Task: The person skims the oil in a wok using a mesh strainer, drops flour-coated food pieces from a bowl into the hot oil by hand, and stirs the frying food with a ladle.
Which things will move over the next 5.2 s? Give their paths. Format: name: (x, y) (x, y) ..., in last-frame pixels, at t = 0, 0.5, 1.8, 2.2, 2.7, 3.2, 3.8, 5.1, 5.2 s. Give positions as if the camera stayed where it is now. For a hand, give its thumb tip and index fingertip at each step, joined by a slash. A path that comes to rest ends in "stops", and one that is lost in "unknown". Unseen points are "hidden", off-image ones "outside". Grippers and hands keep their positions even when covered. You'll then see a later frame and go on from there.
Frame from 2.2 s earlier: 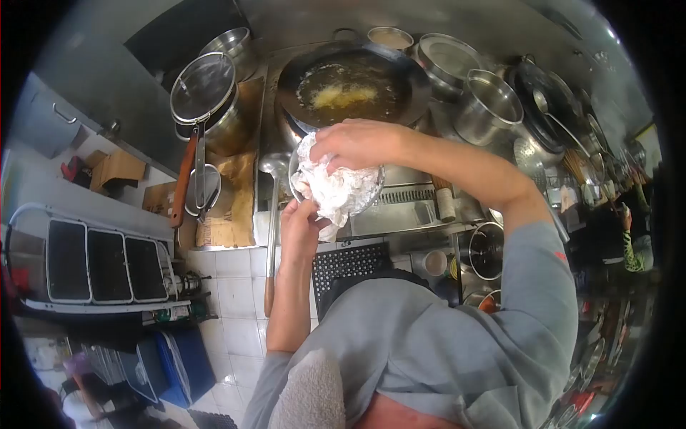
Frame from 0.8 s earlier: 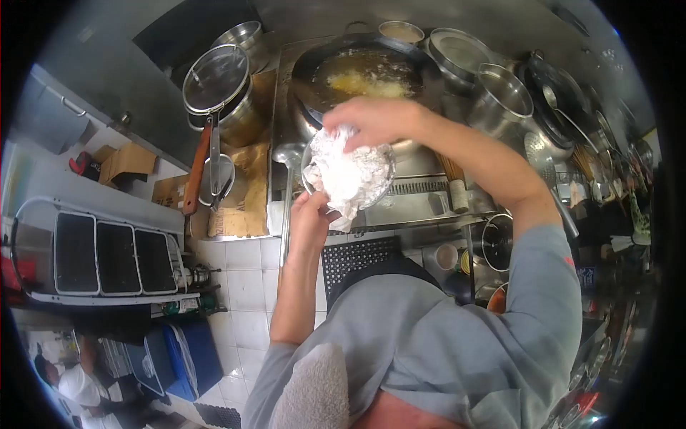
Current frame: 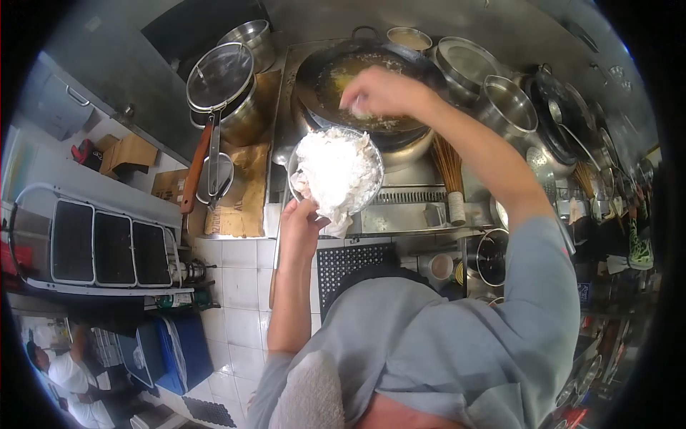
metal bowl of flour-coated food: (336, 172) (344, 164) (354, 162) (354, 166) (348, 153) (323, 176) (338, 160) (318, 127) (322, 125)
flour-coated food piece: hidden hidden (331, 132) (328, 138) (365, 60) (409, 89) hidden hidden hidden
left hand: (313, 202)/(317, 192) (320, 196)/(323, 184) (329, 188)/(333, 176) (329, 189)/(332, 178) (323, 184)/(327, 174) (301, 208)/(303, 197) (314, 183)/(318, 173) (297, 156)/(299, 147) (302, 153)/(305, 143)
right hand: (361, 108)/(348, 102) (388, 89)/(380, 77) (345, 135)/(329, 122) (342, 138)/(329, 129) (373, 69)/(365, 60) (409, 70)/(401, 66) (339, 141)/(322, 133) (358, 84)/(343, 76) (344, 115)/(323, 103)

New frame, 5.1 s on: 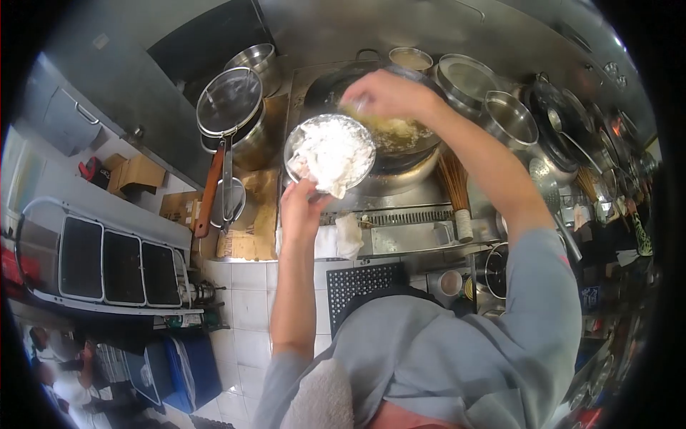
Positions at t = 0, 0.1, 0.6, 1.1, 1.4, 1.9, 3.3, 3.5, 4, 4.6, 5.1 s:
metal bowl of flour-coated food: (330, 153) (334, 152) (345, 139) (347, 139) (347, 144) (347, 139) (337, 150) (348, 144) (364, 138) (307, 154) (314, 151)
flour-coated food piece: hidden hidden (353, 102) (352, 100) (343, 117) (344, 84) hidden hidden hidden hidden hidden
flour-coated food piece: hidden hidden hidden hidden hidden hidden (344, 162) (362, 108) (377, 101) (371, 126) hidden
left hand: (311, 182)/(312, 172) (315, 179)/(317, 169) (326, 170)/(327, 158) (327, 167)/(328, 157) (326, 171)/(328, 158) (327, 169)/(327, 156) (321, 179)/(325, 167) (327, 170)/(329, 163) (340, 164)/(342, 155) (292, 187)/(292, 173) (308, 179)/(308, 171)
right hand: (368, 111)/(353, 103) (355, 141)/(335, 130) (357, 116)/(345, 104) (360, 108)/(344, 101) (359, 124)/(348, 121) (355, 85)/(349, 79) (349, 165)/(344, 152) (361, 116)/(360, 107) (383, 101)/(375, 90) (368, 113)/(361, 109) (313, 164)/(302, 148)

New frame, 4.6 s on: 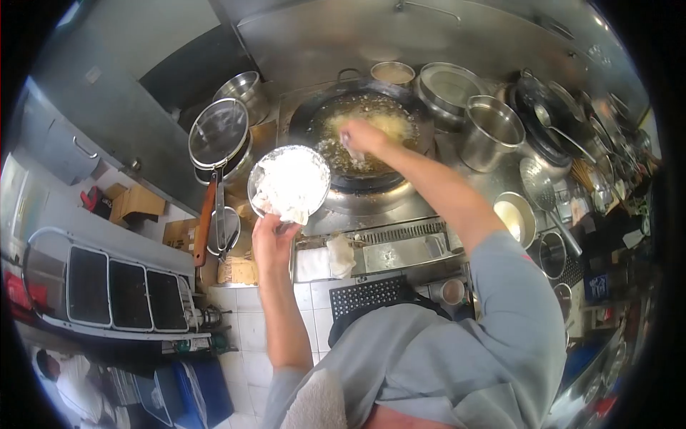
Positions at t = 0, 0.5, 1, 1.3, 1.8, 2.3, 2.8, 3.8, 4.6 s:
metal bowl of flour-coated food: (289, 183) (294, 181) (318, 154) (330, 147) (321, 160) (304, 183) (289, 209) (297, 190) (300, 186)
flour-coated food piece: hidden hidden hidden hidden (306, 133) (318, 102) hidden hidden hidden
left hand: (277, 217)/(277, 202) (291, 208)/(291, 200) (299, 181)/(304, 175) (309, 169)/(315, 165) (297, 179)/(304, 172) (282, 213)/(286, 200) (273, 238)/(277, 226) (280, 219)/(283, 204) (284, 209)/(287, 200)
right hand: (348, 136)/(342, 132) (292, 195)/(282, 180) (303, 184)/(284, 176) (313, 159)/(302, 154) (314, 148)/(306, 140) (323, 109)/(318, 105) (309, 112)/(302, 109) (352, 133)/(345, 129) (321, 171)/(303, 168)

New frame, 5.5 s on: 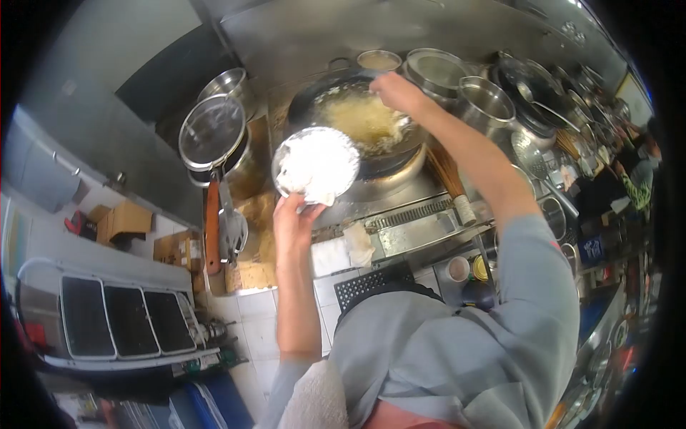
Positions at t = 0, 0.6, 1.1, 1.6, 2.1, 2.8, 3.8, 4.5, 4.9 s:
metal bowl of flour-coated food: (316, 165) (328, 173) (323, 165) (307, 184) (316, 182) (301, 185) (322, 173) (309, 184) (310, 178)
flour-coated food piece: hidden (328, 152) (335, 112) hidden hidden hidden hidden hidden hidden
left hand: (301, 196)/(302, 182) (314, 201)/(315, 189) (308, 196)/(308, 184) (294, 214)/(296, 202) (303, 211)/(304, 199) (289, 218)/(289, 206) (308, 205)/(308, 190) (297, 215)/(296, 202) (301, 210)/(302, 204)
right hand: (380, 97)/(376, 96) (336, 157)/(323, 152) (342, 106)/(335, 103) (344, 117)/(340, 116) (314, 140)/(299, 132) (308, 105)/(301, 105) (340, 139)/(331, 134) (324, 143)/(312, 141) (326, 215)/(308, 210)

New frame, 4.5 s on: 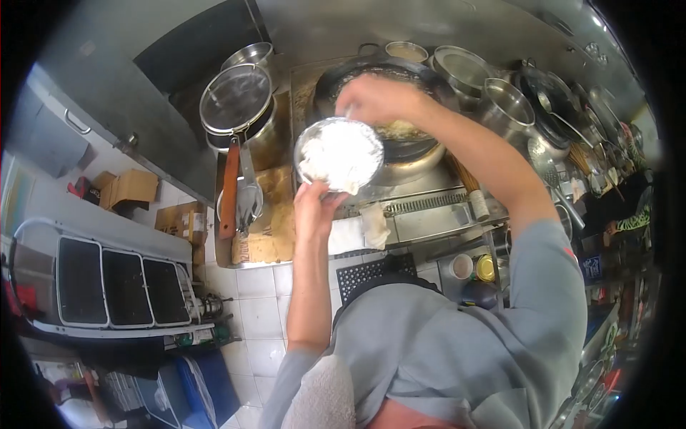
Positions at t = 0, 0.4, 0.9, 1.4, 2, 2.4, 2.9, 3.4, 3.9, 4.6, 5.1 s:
metal bowl of flour-coated food: (339, 156) (340, 149) (340, 147) (341, 151) (353, 161) (353, 149) (355, 141) (338, 152) (334, 157) (358, 152) (350, 157)
flour-coated food piece: hidden (343, 181) (404, 92) hidden hidden hidden hidden hidden hidden hidden hidden
flour-coated food piece: hidden hidden hidden hidden hidden (359, 128) (351, 111) (338, 75) hidden hidden hidden
left hand: (323, 185)/(323, 172) (327, 181)/(328, 174) (322, 178)/(323, 164) (326, 182)/(327, 169) (340, 191)/(343, 181) (339, 176)/(342, 164) (340, 167)/(342, 155) (324, 179)/(325, 171) (322, 191)/(323, 178) (345, 182)/(346, 170) (339, 189)/(341, 178)
right hand: (360, 115)/(348, 113) (356, 186)/(338, 179) (410, 89)/(405, 85) (377, 74)/(368, 69) (343, 184)/(328, 164) (366, 133)/(349, 132) (359, 116)/(345, 109) (341, 71)/(339, 65) (335, 73)/(327, 73) (369, 142)/(352, 136) (376, 77)/(375, 79)

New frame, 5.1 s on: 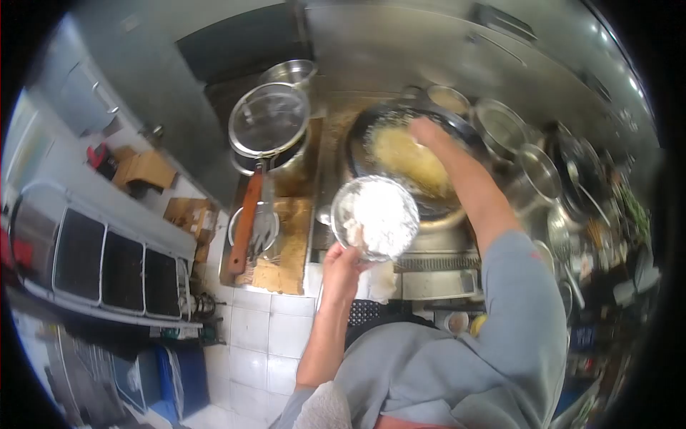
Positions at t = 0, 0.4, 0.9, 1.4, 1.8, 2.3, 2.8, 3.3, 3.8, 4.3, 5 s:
metal bowl of flour-coated food: (374, 218) (372, 211) (377, 206) (366, 204) (349, 224) (375, 224) (376, 201) (380, 198) (381, 195) (387, 197) (391, 190)
flour-coated food piece: hidden hidden (389, 164) (409, 155) (407, 185) hidden hidden hidden hidden hidden hidden
flour-coated food piece: hidden hidden hidden hidden hidden hidden hidden (371, 181) (381, 177) (392, 167) (408, 164)
left hand: (357, 249)/(361, 237) (359, 236)/(357, 238) (358, 232)/(360, 218) (347, 232)/(347, 214) (332, 251)/(333, 233) (355, 253)/(357, 242) (365, 227)/(364, 218) (364, 222)/(364, 213) (363, 223)/(365, 207) (368, 224)/(370, 209) (370, 220)/(371, 203)
right hand: (416, 128)/(415, 128) (364, 198)/(352, 189) (395, 169)/(385, 161) (411, 149)/(406, 141) (405, 157)/(400, 155) (392, 207)/(402, 197) (367, 208)/(361, 181) (372, 199)/(365, 179) (391, 189)/(368, 168) (399, 180)/(387, 159) (415, 171)/(401, 156)

